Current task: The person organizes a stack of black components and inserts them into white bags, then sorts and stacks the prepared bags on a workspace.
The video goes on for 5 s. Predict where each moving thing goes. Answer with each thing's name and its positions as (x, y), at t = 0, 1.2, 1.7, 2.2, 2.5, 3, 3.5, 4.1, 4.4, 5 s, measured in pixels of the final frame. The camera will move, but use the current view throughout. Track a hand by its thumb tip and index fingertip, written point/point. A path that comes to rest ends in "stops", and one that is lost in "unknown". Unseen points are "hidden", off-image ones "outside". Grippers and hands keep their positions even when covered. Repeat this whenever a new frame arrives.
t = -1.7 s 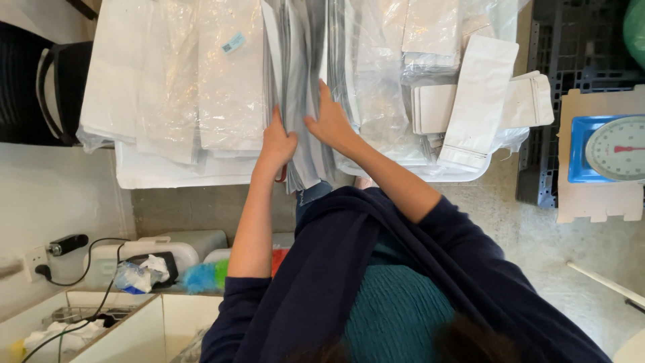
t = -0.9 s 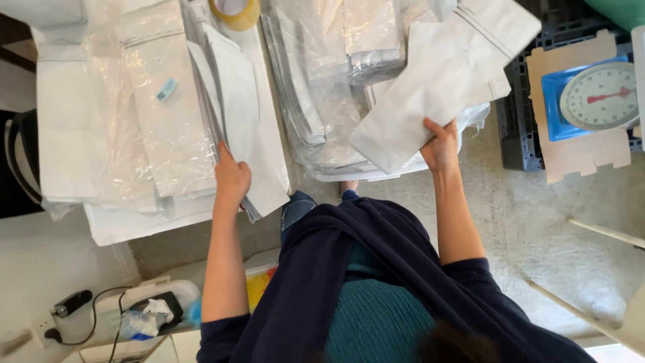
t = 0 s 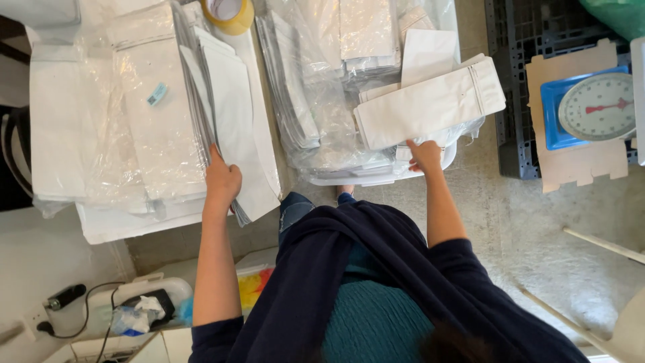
bunch of white pouches: (285, 83) (280, 72) (320, 154) (257, 153) (210, 130) (210, 137) (210, 143) (212, 140) (209, 141) (202, 146)
left hand: (230, 168)/(216, 144) (231, 163)/(220, 142) (227, 158)/(215, 141) (219, 157)/(209, 140) (216, 150)/(210, 137) (236, 153)/(217, 137) (233, 155)/(216, 138) (231, 155)/(215, 140) (230, 154)/(215, 139) (221, 160)/(211, 142)
right hand: (402, 141)/(410, 154) (295, 113)/(306, 94) (358, 175)/(353, 172) (308, 187)/(295, 170) (236, 157)/(232, 131) (240, 167)/(240, 127) (248, 158)/(238, 138) (263, 158)/(243, 131) (247, 168)/(238, 135) (237, 180)/(231, 153)

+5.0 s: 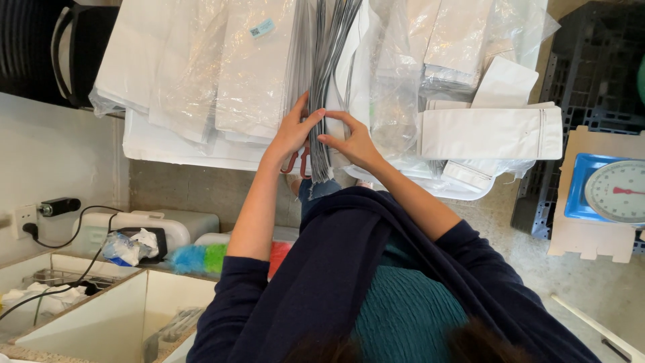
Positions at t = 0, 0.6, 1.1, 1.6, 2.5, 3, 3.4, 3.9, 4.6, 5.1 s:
left hand: (331, 109)/(313, 92) (325, 109)/(310, 93) (326, 111)/(309, 93) (327, 119)/(307, 95) (322, 117)/(306, 94) stops
right hand: (319, 138)/(322, 111) (327, 131)/(325, 107) (333, 133)/(322, 114) (324, 138)/(323, 112) (324, 140)/(324, 107) (318, 136)/(318, 117) (337, 131)/(329, 104) (323, 136)/(322, 105) (315, 137)/(315, 119) (326, 137)/(321, 117)

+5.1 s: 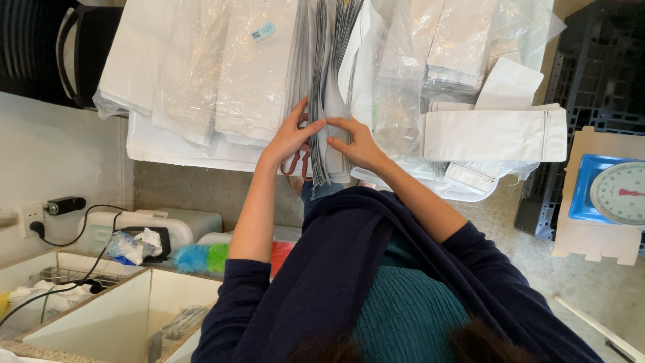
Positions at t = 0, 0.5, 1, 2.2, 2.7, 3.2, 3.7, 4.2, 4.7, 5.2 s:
bunch of white pouches: (328, 91) (327, 90) (328, 91) (478, 120) (546, 171) (551, 165) (529, 152) (495, 139) (505, 136) (505, 136)
right hand: (328, 139)/(322, 119) (322, 136)/(317, 126) (325, 137)/(320, 123) (468, 145)/(482, 131) (533, 182)/(554, 176) (536, 179)/(558, 173) (519, 168)/(538, 158) (493, 150)/(509, 155) (372, 152)/(377, 133) (349, 131)/(363, 105)

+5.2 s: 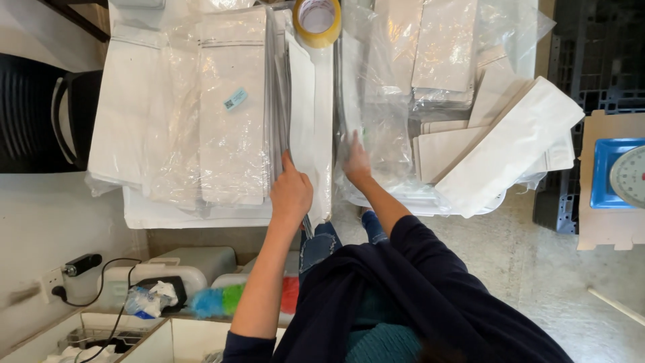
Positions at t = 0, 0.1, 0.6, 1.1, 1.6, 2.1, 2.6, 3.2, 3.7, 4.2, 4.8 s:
bunch of white pouches: (351, 96) (351, 96) (356, 81) (369, 127) (391, 228) (305, 146) (310, 141) stops
left hand: (299, 176)/(288, 153) (298, 176)/(288, 154) (294, 178)/(283, 156) (296, 180)/(286, 157) (291, 178)/(284, 155) (311, 176)/(298, 156) (322, 184)/(298, 151) (312, 178)/(297, 152) (313, 176)/(300, 150) (310, 174)/(299, 150) (308, 173)/(298, 149)
right hand: (345, 160)/(355, 133) (352, 154)/(366, 135) (367, 122)/(373, 109) (369, 149)/(371, 137) (424, 255)/(407, 239) (311, 170)/(310, 142) (317, 162)/(315, 143) (330, 164)/(315, 148) (316, 197)/(313, 151) (326, 181)/(311, 165) (331, 182)/(323, 157)

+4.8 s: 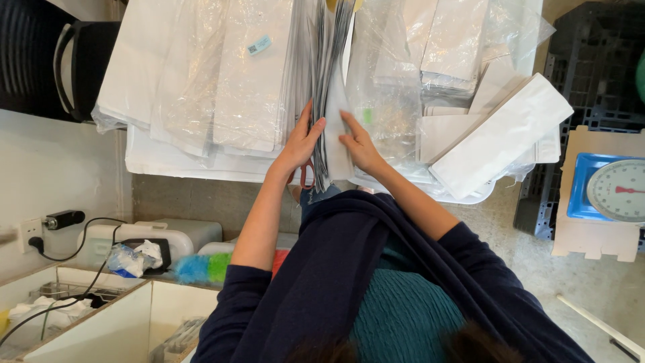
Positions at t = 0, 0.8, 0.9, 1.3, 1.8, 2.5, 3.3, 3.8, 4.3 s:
right hand: (340, 136)/(336, 110) (338, 136)/(331, 110) (325, 137)/(326, 115) (342, 139)/(329, 121) (324, 140)/(323, 118) (321, 142)/(323, 123) (318, 146)/(321, 125) (330, 142)/(326, 119) (316, 147)/(344, 95)

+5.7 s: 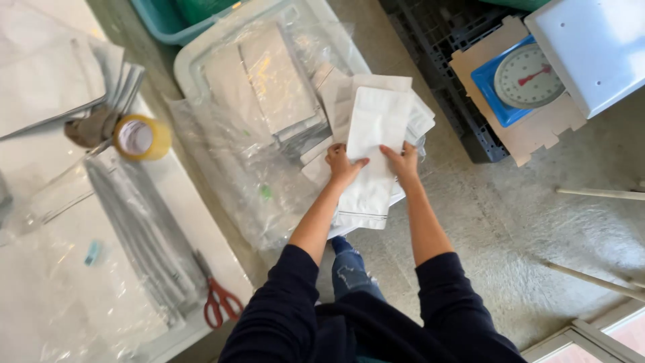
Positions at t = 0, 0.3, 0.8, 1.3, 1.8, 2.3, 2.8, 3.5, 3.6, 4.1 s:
bunch of white pouches: (373, 153) (371, 150) (333, 186) (277, 270) (248, 253) (268, 294) (262, 317) (232, 331) (220, 343) outside
wide plastic-wrapped pack of white pouches: (25, 308) (25, 308) (25, 308) (25, 308) (25, 308) (25, 308) (25, 308) (43, 309) (39, 319) outside
plastic-wrapped pouch stack with blue label: (96, 267) (96, 267) (96, 267) (96, 267) (96, 267) (96, 267) (102, 264) (133, 235) stops
left hand: (370, 162)/(350, 148) (369, 156)/(346, 142) (329, 187)/(330, 174) (278, 257)/(291, 243) (236, 298)/(204, 258) outside outside/(33, 351) outside outside outside
right hand: (378, 145)/(390, 145) (376, 141)/(403, 138) (336, 197)/(335, 179) (211, 188)/(172, 185) (254, 266)/(258, 230) (278, 318)/(272, 301) (262, 334)/(260, 307) (237, 359)/(238, 329) outside/(225, 339) outside/(164, 359)

